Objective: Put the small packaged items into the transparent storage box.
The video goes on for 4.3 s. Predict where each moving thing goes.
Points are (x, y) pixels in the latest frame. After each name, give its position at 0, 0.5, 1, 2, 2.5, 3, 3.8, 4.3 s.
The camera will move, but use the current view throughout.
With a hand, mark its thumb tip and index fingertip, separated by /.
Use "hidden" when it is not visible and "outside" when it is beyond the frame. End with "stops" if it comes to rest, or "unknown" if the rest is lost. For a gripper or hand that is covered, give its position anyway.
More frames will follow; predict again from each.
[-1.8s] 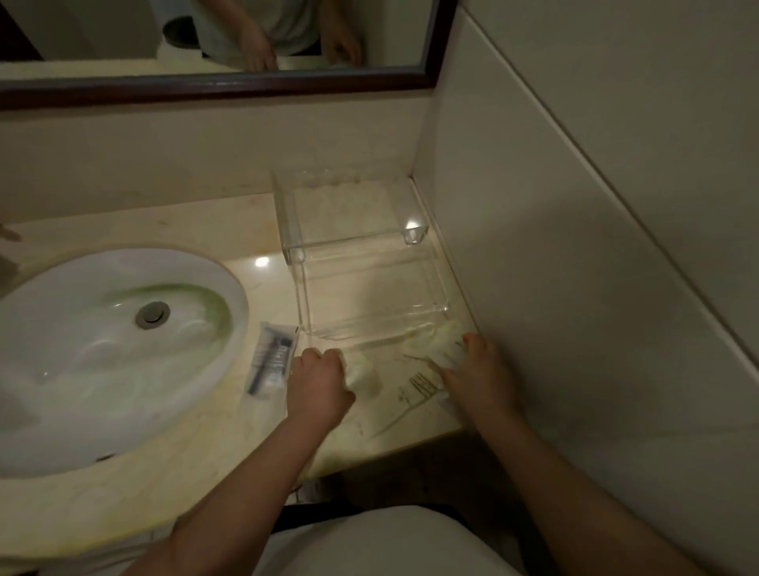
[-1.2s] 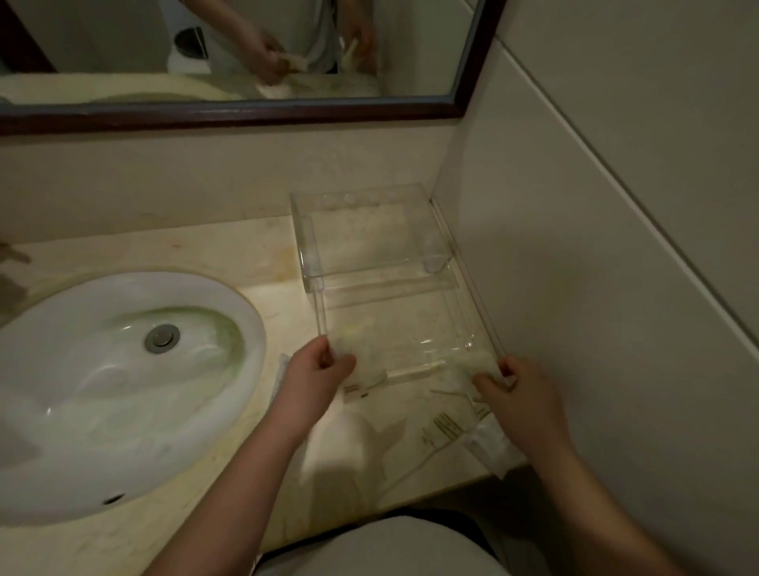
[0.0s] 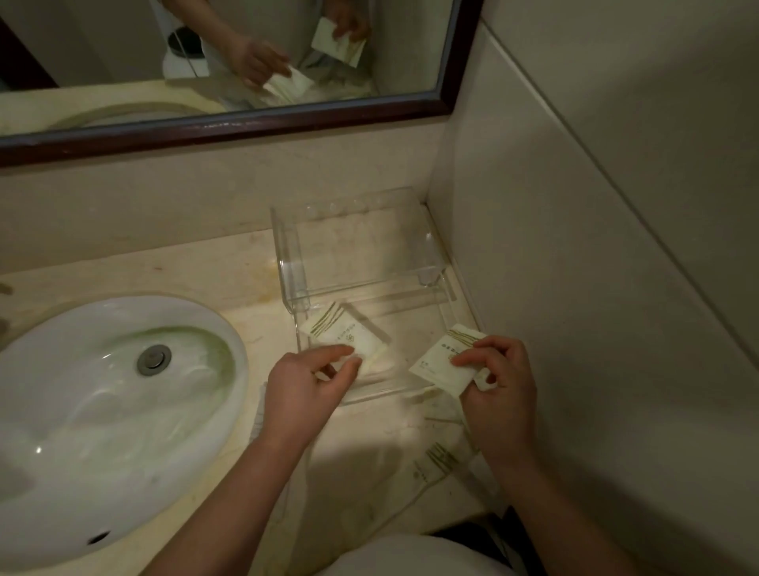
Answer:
small cream striped sachet: (344, 334) (354, 346) (340, 358) (355, 359) stops
small cream striped sachet: (451, 360) (432, 368) (409, 338) (408, 347) stops
cream sachet with green stripes: hidden hidden hidden (477, 413) (498, 410) (496, 406) (412, 362) (365, 353)
cream sachet with green stripes: hidden hidden hidden (440, 413) hidden hidden (328, 352) (280, 351)
left hand: (355, 357)/(355, 352) (329, 349)/(340, 352) (383, 400)/(370, 360) (390, 408)/(403, 403) (445, 421)/(453, 392) (462, 403)/(461, 395) (338, 352)/(349, 350) (306, 358)/(298, 347)
right hand: (459, 381)/(454, 368) (448, 374)/(431, 360) (417, 371)/(407, 352) (486, 414)/(493, 394) (506, 400)/(507, 395) (507, 393)/(503, 394) (428, 352)/(427, 362) (392, 343)/(388, 350)

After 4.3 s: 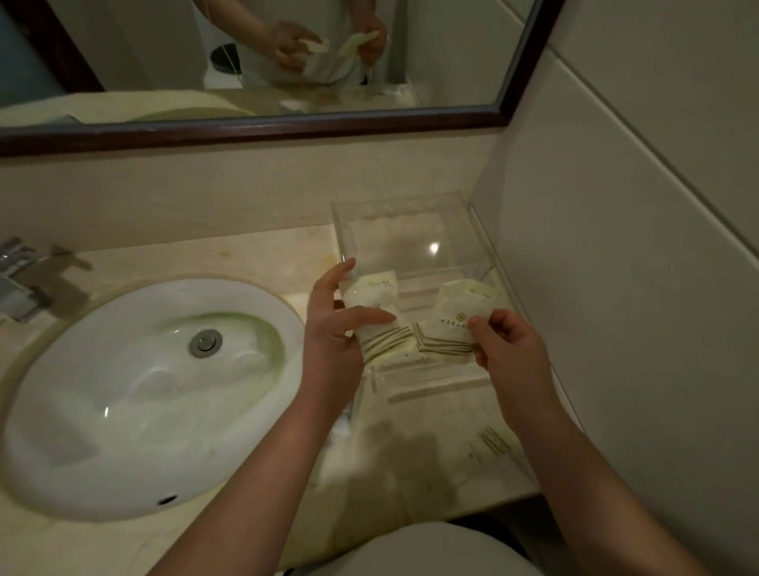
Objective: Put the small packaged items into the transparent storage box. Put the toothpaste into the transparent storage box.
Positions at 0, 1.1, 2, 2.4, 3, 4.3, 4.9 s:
cream sachet with green stripes: (455, 319) (466, 309) (464, 301) (449, 305) (445, 303) (455, 297) (455, 297)
cream sachet with green stripes: (377, 316) (387, 358) (410, 305) (407, 300) (394, 299) (387, 306) (387, 306)
razor in clear wrapper: (346, 416) (346, 416) (346, 416) (346, 416) (346, 416) (342, 409) (342, 331)
long cream striped packet: (465, 458) (465, 458) (465, 458) (465, 458) (465, 458) (451, 477) (457, 347)
left hand: (395, 326)/(395, 313) (384, 336)/(387, 317) (385, 312)/(385, 304) (402, 309)/(381, 284) (425, 335)/(407, 303) (341, 423)/(334, 425) (336, 350)/(336, 350)
right hand: (470, 317)/(470, 322) (478, 318)/(479, 316) (493, 298)/(488, 292) (481, 303)/(483, 293) (432, 334)/(433, 301) (457, 474)/(453, 453) (454, 339)/(443, 335)

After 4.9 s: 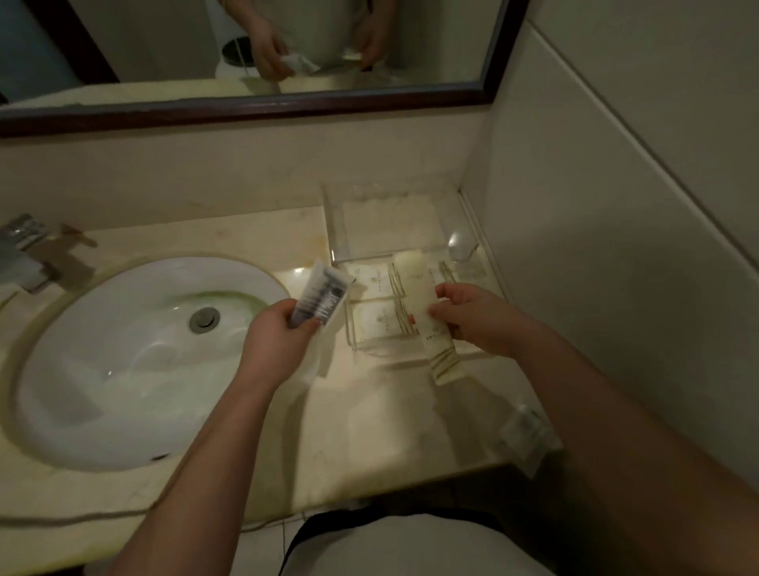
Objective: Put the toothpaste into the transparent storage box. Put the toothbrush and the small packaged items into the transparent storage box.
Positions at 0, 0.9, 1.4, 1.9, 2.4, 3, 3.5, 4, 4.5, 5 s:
razor in clear wrapper: (318, 302) (329, 265) (401, 264) (414, 277) (410, 275) (401, 281) stops
long cream striped packet: (426, 316) (402, 319) (415, 320) stops
small clear packet with white contents: (525, 437) (525, 437) (525, 437) (525, 437) (525, 437) (521, 450) (507, 443) (192, 461) outside outside
left hand: (313, 320)/(313, 320) (320, 283)/(320, 286) (385, 274)/(383, 280) (387, 285)/(400, 269) (408, 305)/(403, 273) (427, 326)/(435, 291) (367, 394)/(366, 352) (116, 464)/(106, 425) outside outside
right hand: (427, 310)/(417, 306) (400, 310)/(392, 308) (416, 308)/(412, 306) (430, 319)/(428, 310) (426, 323)/(420, 305) (505, 423)/(521, 384) (490, 432)/(507, 419) (194, 450)/(208, 441) outside (2, 416)/(7, 396)

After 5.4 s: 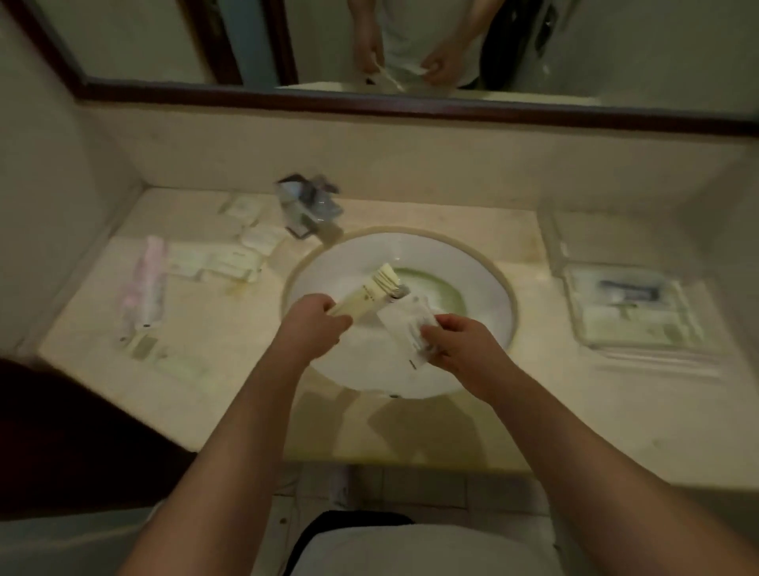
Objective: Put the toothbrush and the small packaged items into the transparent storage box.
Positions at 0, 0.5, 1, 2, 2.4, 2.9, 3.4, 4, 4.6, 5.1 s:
small clear packet with white contents: (409, 325) (686, 376) (701, 299) (680, 289) stops
long cream striped packet: (365, 297) (622, 330) (640, 306) (642, 317) (630, 329) stops
long cream striped packet: (168, 360) (168, 360) (168, 360) (168, 360) (168, 360) (168, 360) (168, 360) (174, 374) (108, 352) (308, 302)
pink wrapped toothbrush: (152, 281) (152, 281) (152, 281) (152, 281) (152, 281) (152, 281) (152, 281) (152, 281) (150, 282) (378, 272)
left hand: (346, 319)/(340, 323) (594, 335)/(594, 337) (606, 301)/(613, 304) (619, 298)/(620, 308) (606, 309)/(606, 309) (513, 312)/(511, 297) (219, 365)/(211, 353) (165, 349)/(119, 329) (112, 333)/(121, 328) (300, 291)/(295, 277)
right hand: (421, 329)/(416, 327) (712, 387)/(700, 370) (713, 314)/(713, 320) (684, 303)/(691, 301) (666, 320)/(674, 315) (540, 303)/(541, 296) (335, 336)/(336, 329) (150, 299)/(171, 289) (156, 309)/(173, 308) (392, 305)/(382, 317)

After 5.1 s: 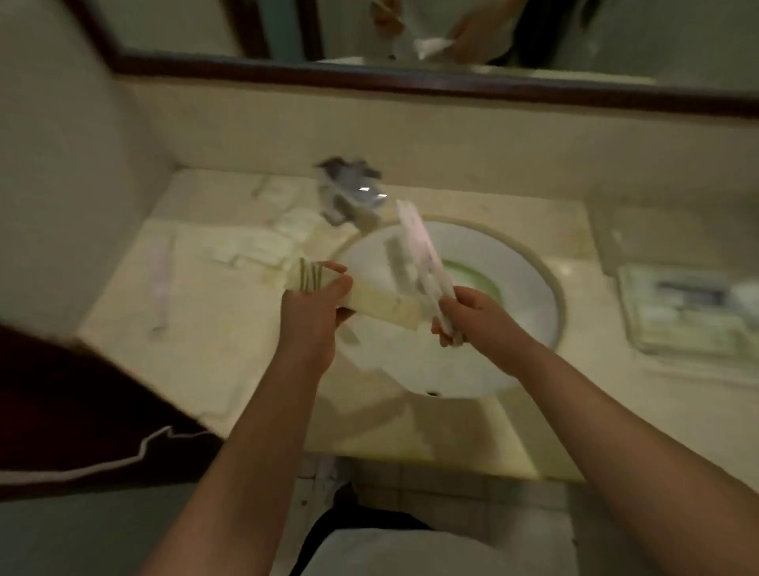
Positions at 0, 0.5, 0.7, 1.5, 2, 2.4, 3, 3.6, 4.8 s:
long cream striped packet: (362, 298) (681, 349) (721, 323) (697, 284) (697, 331) (693, 336) stops
pink wrapped toothbrush: (428, 266) outside outside outside outside outside outside (707, 306) (706, 311)
left hand: (348, 285)/(345, 271) (676, 316)/(674, 313) (702, 306)/(701, 295) (713, 322)/(722, 308) outside/(751, 336) (754, 334)/(753, 342) (740, 323)/(732, 323) (653, 295)/(629, 279) (557, 348)/(536, 311)
right hand: (443, 303)/(431, 314) outside outside outside outside outside outside (758, 308)/outside (606, 317)/(600, 287)

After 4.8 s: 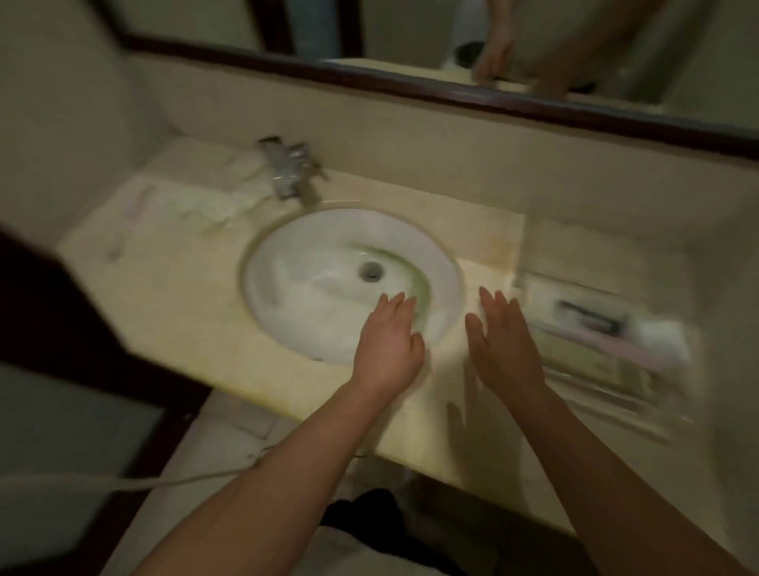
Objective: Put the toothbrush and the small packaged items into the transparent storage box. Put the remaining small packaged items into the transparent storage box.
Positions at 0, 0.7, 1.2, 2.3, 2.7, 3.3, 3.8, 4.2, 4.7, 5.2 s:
pink wrapped toothbrush: (130, 222) (130, 222) (140, 206) (269, 203) (389, 308) (568, 329) (619, 311) (624, 309) (614, 304) (614, 304)
small pale yellow sachet: (216, 208) (216, 208) (220, 201) (313, 287) (440, 415) (670, 403) (702, 351) (690, 332) (606, 336) (554, 344)
left hand: (413, 333)/(409, 296) (122, 226)/(122, 222) (132, 224)/(135, 229) (271, 222)/(281, 235) (405, 339)/(416, 316) (534, 305)/(538, 309) (553, 292)/(546, 297) (550, 303)/(539, 306) (540, 311)/(561, 298) (506, 326)/(534, 314)
right hand: (471, 316)/(484, 290) (174, 229)/(191, 215) (215, 208)/(228, 197) (299, 282)/(303, 279) (418, 402)/(435, 393) (645, 386)/(646, 387) (685, 343)/(692, 344) (681, 331)/(686, 337) (622, 337)/(614, 330) (570, 334)/(569, 322)

